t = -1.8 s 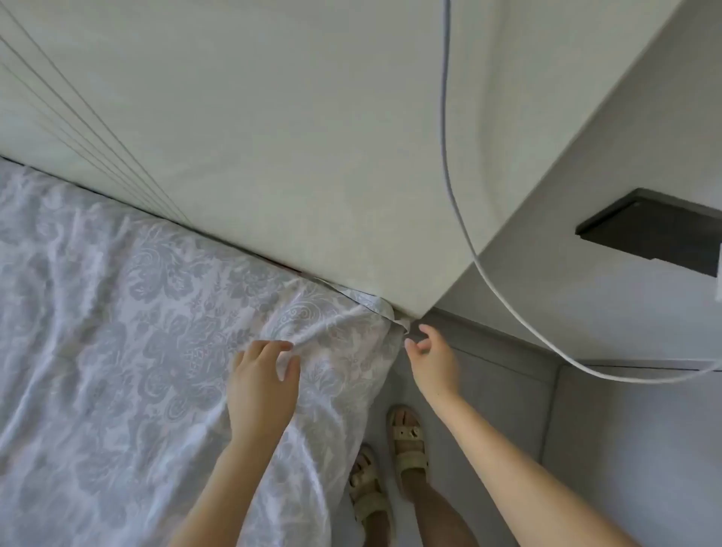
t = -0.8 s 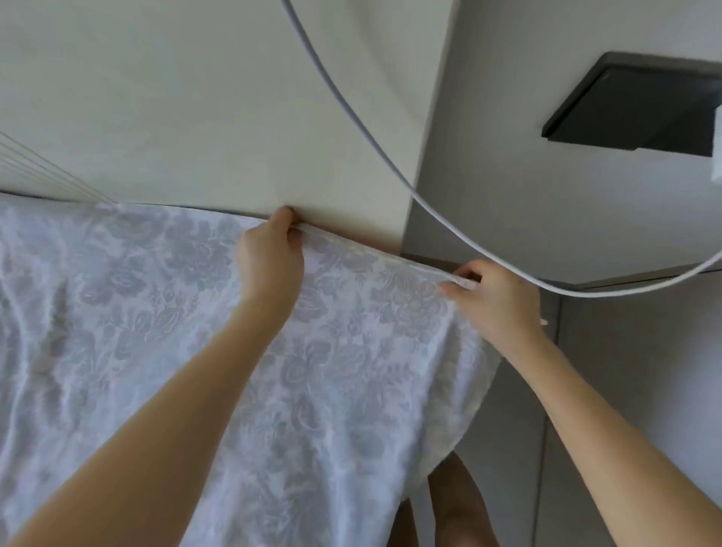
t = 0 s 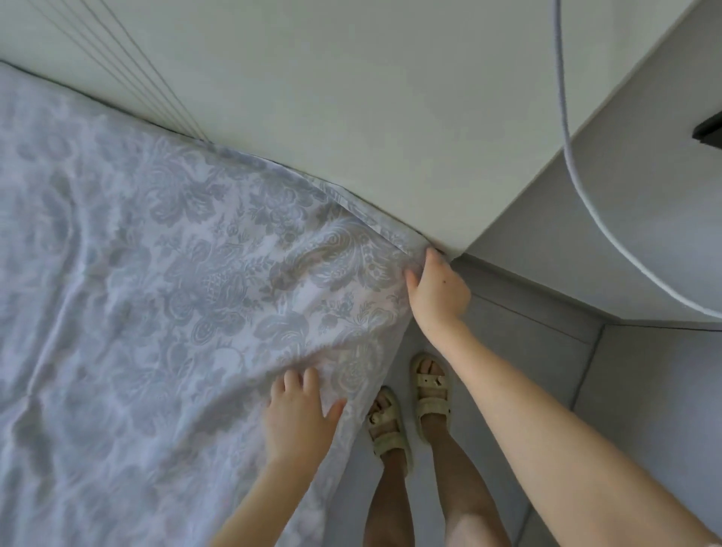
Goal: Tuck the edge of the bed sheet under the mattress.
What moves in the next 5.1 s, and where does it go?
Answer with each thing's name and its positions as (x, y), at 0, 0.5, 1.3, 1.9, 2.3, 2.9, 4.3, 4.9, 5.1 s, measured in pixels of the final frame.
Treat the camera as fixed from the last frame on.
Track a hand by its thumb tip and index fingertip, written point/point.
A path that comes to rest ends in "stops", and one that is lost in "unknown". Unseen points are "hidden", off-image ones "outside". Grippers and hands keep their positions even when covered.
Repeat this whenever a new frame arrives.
grey floral bed sheet: (180, 310) (174, 317) (190, 315) (184, 302) (194, 301) (182, 327) outside outside outside
left hand: (345, 392)/(314, 372) (327, 442)/(334, 415) (332, 467)/(348, 436) (332, 465)/(348, 436) (329, 466)/(348, 440) (343, 407)/(357, 393) outside outside outside
right hand: (410, 262)/(430, 252) (425, 245)/(433, 228) (427, 251)/(426, 253) (394, 250)/(388, 239) (399, 238)/(403, 242) (412, 257)/(397, 264) (261, 462)/(275, 453) outside outside

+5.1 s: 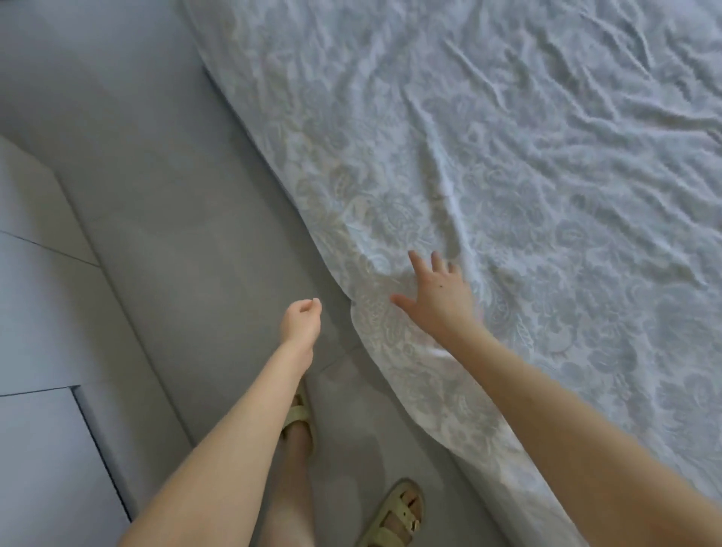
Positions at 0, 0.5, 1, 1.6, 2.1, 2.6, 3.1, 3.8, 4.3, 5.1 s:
grey floral bed sheet: (508, 197) (424, 149) (421, 133) (395, 85) (389, 129) (355, 142) (434, 92) (434, 92) (434, 92) outside
left hand: (315, 299)/(319, 306) (312, 212)/(308, 220) (245, 168)/(242, 190) (287, 169)/(289, 178) (306, 184)/(314, 198) (198, 165)/(208, 179) (188, 164)/(186, 168) outside outside outside
right hand: (390, 292)/(411, 250) (368, 260)/(402, 202) (367, 257)/(402, 202) (324, 139)/(353, 148) (311, 175)/(310, 128) (308, 154)/(313, 126) (302, 133)/(306, 121) outside outside outside

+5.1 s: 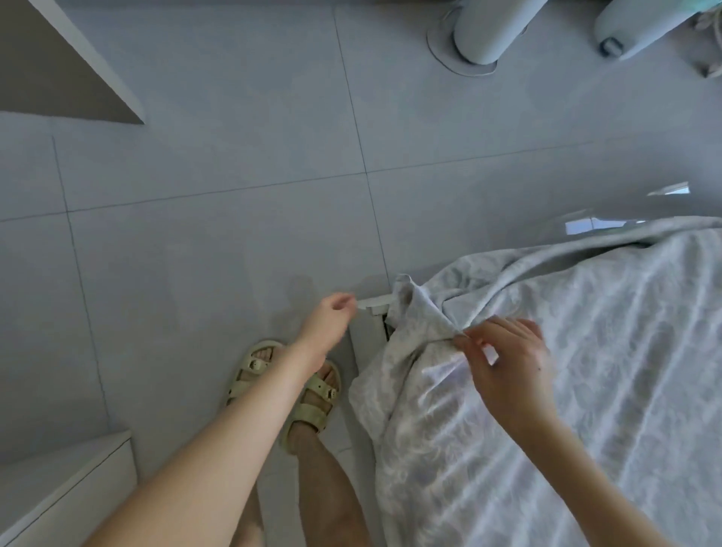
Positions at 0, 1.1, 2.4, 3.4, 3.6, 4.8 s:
grey floral bed sheet: (558, 383) (549, 341) (581, 459) stops
left hand: (356, 297)/(356, 294) (317, 227)/(309, 206) (480, 439)/(464, 436) outside unknown
right hand: (462, 333)/(462, 348) (464, 314)/(468, 307) (509, 530)/(526, 518) outside outside outside

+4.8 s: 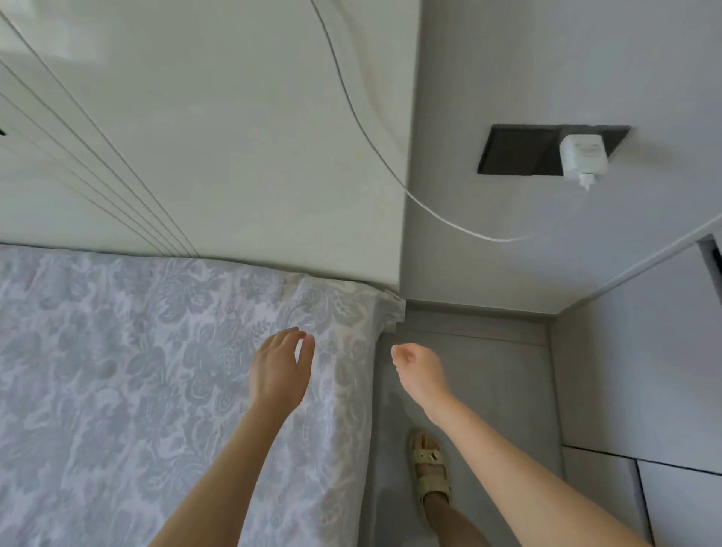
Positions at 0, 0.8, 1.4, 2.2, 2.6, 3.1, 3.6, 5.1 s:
grey floral bed sheet: (175, 389) (238, 332) (231, 307) (212, 314) (206, 318) (214, 320) (212, 321) (250, 325)
left hand: (311, 333)/(304, 330) (317, 293)/(313, 279) (307, 250)/(316, 248) (307, 228)/(318, 258) (310, 224)/(302, 255) (311, 266)/(309, 261) (297, 236)/(299, 232) (344, 257)/(320, 281)
right hand: (398, 346)/(396, 364) (349, 284)/(359, 288) (321, 288)/(346, 276) (302, 255)/(319, 254) (342, 244)/(348, 251) (316, 252)/(326, 250) (295, 275)/(312, 268) (362, 275)/(319, 289)

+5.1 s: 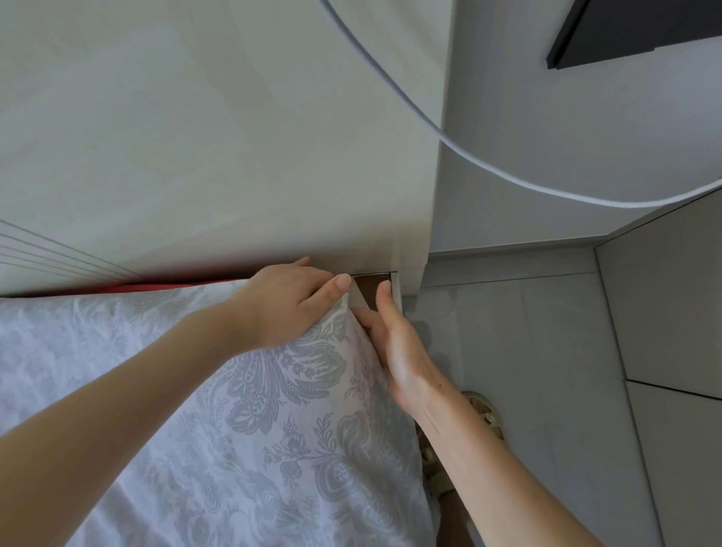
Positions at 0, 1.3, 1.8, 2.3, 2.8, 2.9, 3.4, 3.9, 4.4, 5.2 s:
grey floral bed sheet: (226, 417) (247, 391) (244, 386) (238, 415) (279, 416) (289, 414) (310, 406) (308, 417) (284, 441) (286, 492)
left hand: (346, 276)/(317, 303) (309, 264)/(304, 285) (321, 284)/(322, 281) (324, 272)/(322, 280) (392, 321)/(398, 322) (411, 318)/(400, 325) (412, 326)/(397, 322) (440, 328)/(412, 321) (432, 399)/(401, 391) (458, 456)/(414, 437)
right hand: (378, 282)/(319, 313) (414, 312)/(378, 339) (371, 266)/(361, 270) (389, 272)/(386, 274) (421, 382)/(403, 374) (424, 383)/(406, 374) (418, 379)/(404, 376) (415, 354)/(376, 366) (456, 442)/(429, 443) (432, 460)/(385, 479)

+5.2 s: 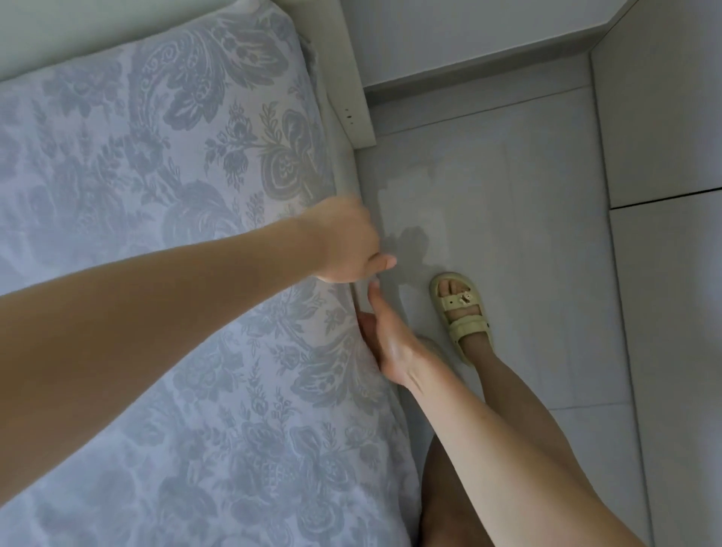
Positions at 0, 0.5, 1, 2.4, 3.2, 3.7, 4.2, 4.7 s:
grey floral bed sheet: (186, 316) (213, 349) (216, 358) (235, 425) (258, 506) (250, 540) outside outside
left hand: (395, 255)/(348, 252) (397, 329)/(355, 320) (392, 327)/(334, 333) (399, 415)/(357, 397) (412, 463)/(376, 463) (423, 488)/(380, 463) (428, 543)/(399, 522) outside/(398, 540)
right hand: (372, 276)/(325, 309) (408, 375)/(367, 381) (348, 338)/(299, 356) (407, 445)/(360, 463) (429, 539)/outside (413, 541)/outside outside outside

